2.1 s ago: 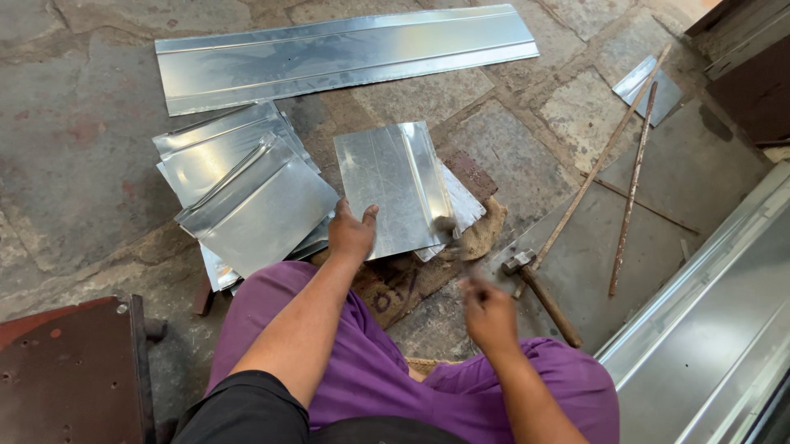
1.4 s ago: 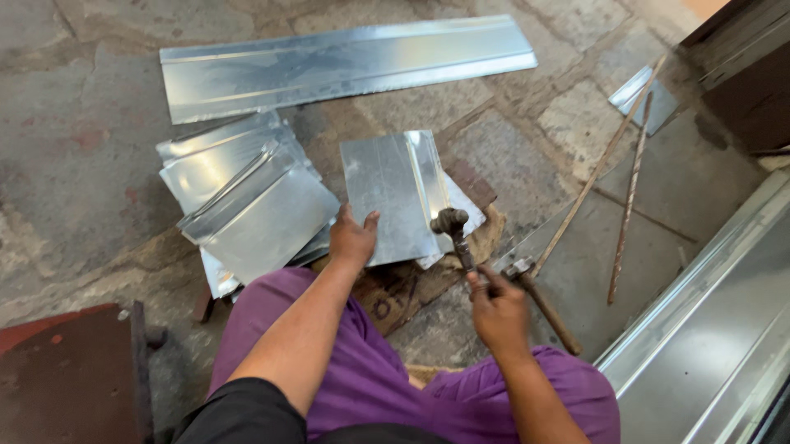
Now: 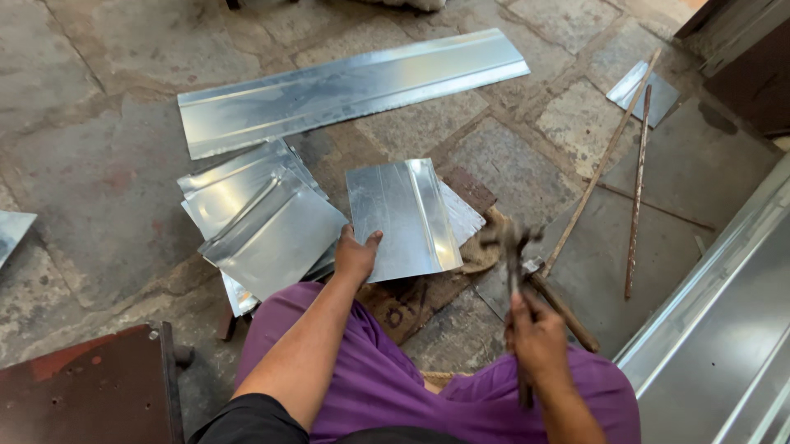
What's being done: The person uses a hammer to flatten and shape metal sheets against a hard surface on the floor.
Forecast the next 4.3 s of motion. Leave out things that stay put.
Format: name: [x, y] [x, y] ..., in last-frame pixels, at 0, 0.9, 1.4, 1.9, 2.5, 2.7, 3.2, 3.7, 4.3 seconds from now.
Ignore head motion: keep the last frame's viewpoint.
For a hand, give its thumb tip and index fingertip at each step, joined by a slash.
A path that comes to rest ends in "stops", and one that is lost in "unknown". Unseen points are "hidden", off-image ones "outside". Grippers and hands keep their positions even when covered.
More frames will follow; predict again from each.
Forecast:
ball-peen hammer with metal handle: [516, 290] [686, 243] [542, 200] [464, 254] [457, 257] [573, 169] [464, 243] [484, 241] [511, 235]
small ridged metal sheet: [401, 220] [403, 221] [406, 225] [405, 226] [405, 233] [405, 236] [406, 242] [406, 243] [408, 248]
left hand: [379, 231]/[353, 225] [386, 239]/[352, 223] [389, 242]/[355, 227] [388, 244]/[352, 229] [388, 249]/[354, 231] [385, 252]/[356, 234] [386, 258]/[354, 237] [385, 261]/[355, 241] [385, 266]/[354, 243]
right hand: [513, 296]/[505, 307] [620, 287]/[624, 254] [533, 250]/[534, 248] [474, 274]/[484, 256] [471, 278]/[473, 266] [559, 240]/[556, 232] [475, 265]/[489, 248] [481, 268]/[484, 254] [499, 262]/[498, 255]

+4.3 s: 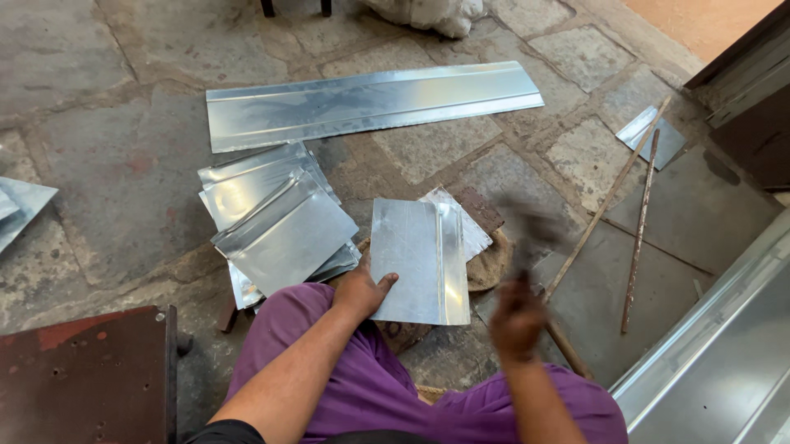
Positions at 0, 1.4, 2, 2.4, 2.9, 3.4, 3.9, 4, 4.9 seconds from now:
ball-peen hammer with metal handle: [523, 257] [473, 246] [470, 236] [490, 218] [489, 249] [513, 326] [510, 323] [520, 322] [462, 278]
small ridged metal sheet: [418, 261] [416, 265] [414, 267] [413, 266] [410, 267] [477, 175] [389, 234] [401, 237] [420, 217]
left hand: [395, 276]/[366, 251] [393, 280]/[364, 253] [390, 283]/[362, 257] [389, 284]/[360, 257] [378, 274]/[368, 276] [415, 206]/[405, 210] [353, 233]/[345, 237] [368, 237]/[354, 232] [406, 224]/[374, 226]
right hand: [510, 281]/[508, 275] [483, 264]/[499, 249] [477, 257]/[488, 241] [485, 244]/[489, 229] [493, 279]/[499, 270] [511, 320]/[509, 328] [506, 323]/[505, 330] [510, 321]/[510, 329] [468, 291]/[475, 285]

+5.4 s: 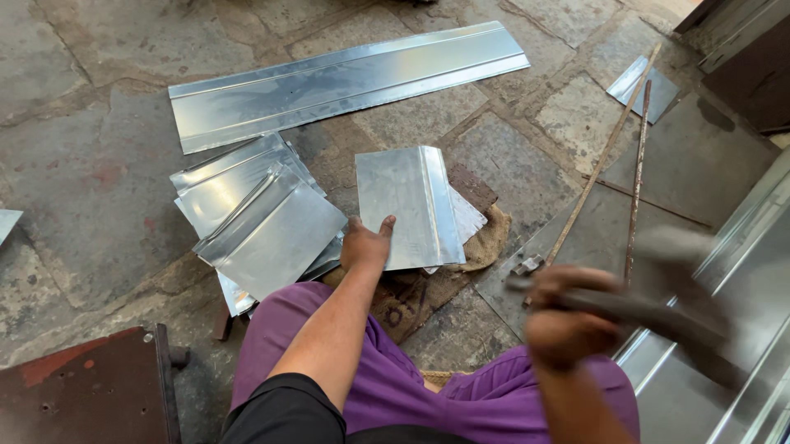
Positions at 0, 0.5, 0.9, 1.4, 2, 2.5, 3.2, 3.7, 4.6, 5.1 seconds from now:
ball-peen hammer with metal handle: [660, 321] [722, 275] [494, 255] [488, 259] [488, 258] [714, 284] [654, 282] [727, 221] [462, 249] [601, 246]
small ridged metal sheet: [407, 208] [409, 213] [407, 216] [408, 216] [408, 221] [408, 229] [411, 237] [412, 238] [410, 242] [413, 245]
left hand: [394, 218]/[357, 224] [394, 222]/[351, 222] [391, 226]/[357, 229] [391, 227]/[357, 233] [390, 233]/[353, 237] [391, 238]/[355, 241] [392, 247]/[357, 250] [394, 251]/[352, 249] [396, 257]/[361, 242] [397, 260]/[357, 240]
right hand: [589, 305]/[558, 270] [719, 311]/[705, 265] [489, 263]/[485, 273] [491, 280]/[488, 277] [473, 275]/[471, 270] [640, 291]/[630, 252] [572, 281]/[565, 249] [665, 260]/[649, 218] [472, 255]/[475, 251] [543, 246]/[535, 245]

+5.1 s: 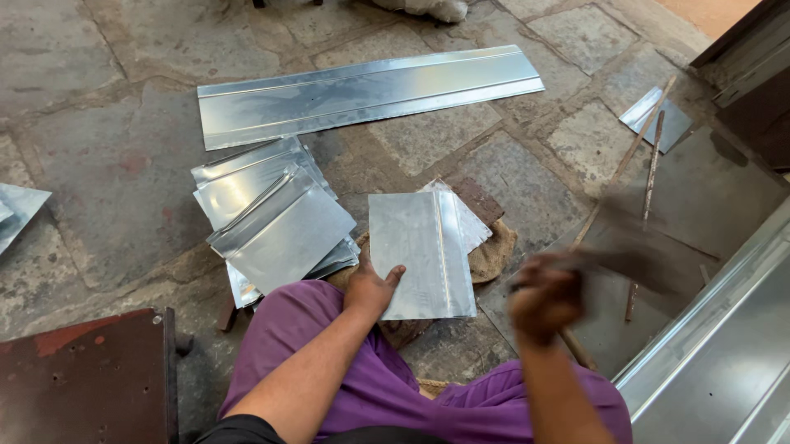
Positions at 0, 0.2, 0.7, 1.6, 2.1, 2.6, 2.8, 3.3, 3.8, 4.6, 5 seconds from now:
ball-peen hammer with metal handle: [599, 263] [475, 241] [485, 242] [596, 155] [495, 216] [463, 238] [491, 211] [481, 252] [472, 252] [480, 230] [478, 223]
small ridged metal sheet: [420, 255] [417, 257] [417, 258] [421, 269] [419, 272] [417, 271] [418, 272] [404, 265] [365, 256] outside hidden
left hand: [403, 269]/[366, 247] [403, 269]/[368, 247] [404, 272]/[369, 252] [402, 283]/[365, 260] [400, 285]/[364, 262] [400, 284]/[364, 261] [398, 284]/[363, 263] [370, 272]/[363, 274] [312, 264]/[317, 267] [220, 295]/[228, 301] outside
right hand: [543, 260]/[536, 259] [479, 253]/[484, 246] [483, 254]/[493, 241] [576, 214]/[557, 223] [495, 234]/[497, 232] [481, 245]/[482, 241] [484, 241]/[488, 233] [475, 256]/[477, 257] [469, 273]/[482, 251] [480, 272]/[488, 252] [475, 264]/[485, 239]

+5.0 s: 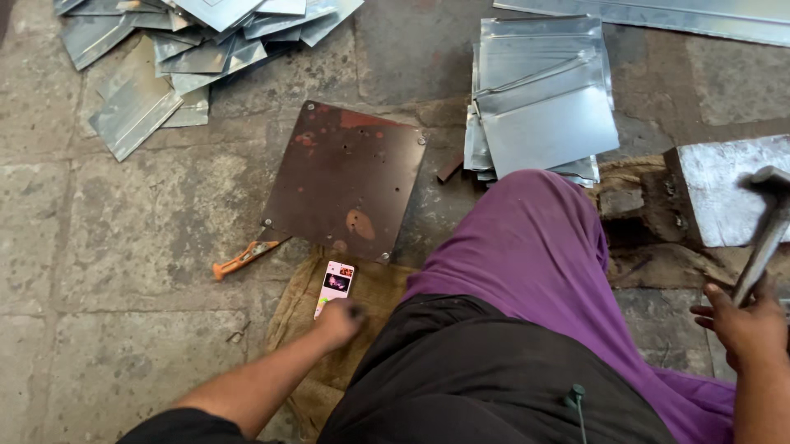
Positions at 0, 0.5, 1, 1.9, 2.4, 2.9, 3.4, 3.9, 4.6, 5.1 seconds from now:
ball-peen hammer with metal handle: [763, 247] [753, 251] [749, 248] [757, 263] [757, 263] [757, 263] [757, 263] [757, 263] [743, 274] [730, 280]
small ridged metal sheet: [547, 121] [547, 121] [547, 121] [547, 121] [547, 121] [589, 120] [696, 72] outside outside [784, 200]
left hand: [365, 308]/[359, 308] [338, 277]/[325, 274] [334, 276]/[322, 271] [415, 270]/[405, 267] [493, 160]/[484, 169] [500, 168]/[488, 173] [535, 90]/[529, 90] [644, 114]/[643, 130] [613, 200]/[596, 191] [612, 199]/[590, 173]
right hand: [707, 288]/[745, 271] [690, 302]/[722, 290] [684, 299]/[724, 286] [720, 318]/[779, 312] [719, 337]/[769, 331] [714, 334]/[763, 328] [725, 337]/[766, 330] [779, 342]/[738, 305] [709, 299]/[678, 303] [717, 295]/[702, 291]

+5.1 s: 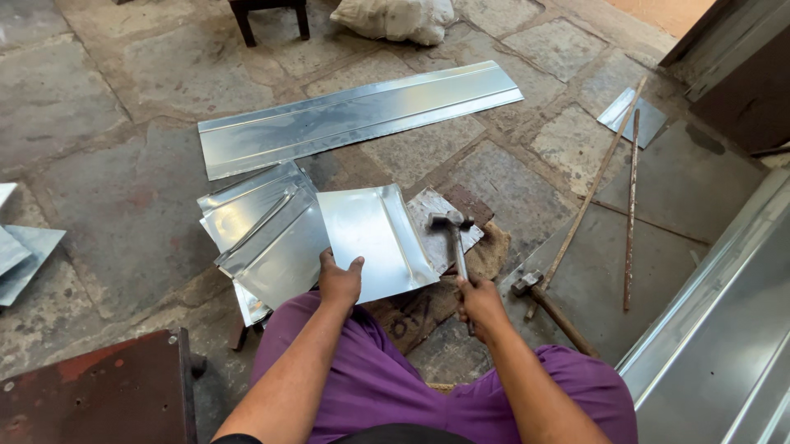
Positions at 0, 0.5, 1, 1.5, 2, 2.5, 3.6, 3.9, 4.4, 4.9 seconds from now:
ball-peen hammer with metal handle: [460, 261] [726, 250] [480, 237] [459, 278] [711, 295] [706, 237] [475, 260] [702, 246] [523, 213] [455, 265]
small ridged metal sheet: [374, 243] [373, 237] [378, 233] [375, 233] [379, 237] [382, 239] [386, 242] [387, 254] [387, 259] [391, 261]
left hand: [358, 260]/[334, 251] [361, 252]/[338, 240] [364, 249]/[341, 235] [360, 248]/[337, 234] [362, 251]/[340, 236] [363, 254]/[338, 231] [364, 261]/[337, 230] [364, 270]/[337, 238] [364, 274]/[338, 239] [366, 279]/[348, 244]
right hand: [459, 278]/[455, 280] [713, 259]/[684, 253] [480, 268]/[497, 240] [473, 292]/[480, 285] [611, 286]/[608, 273] [653, 248]/[638, 246] [479, 282]/[487, 267] [658, 254]/[642, 242] [516, 253]/[523, 246] [471, 281]/[484, 261]

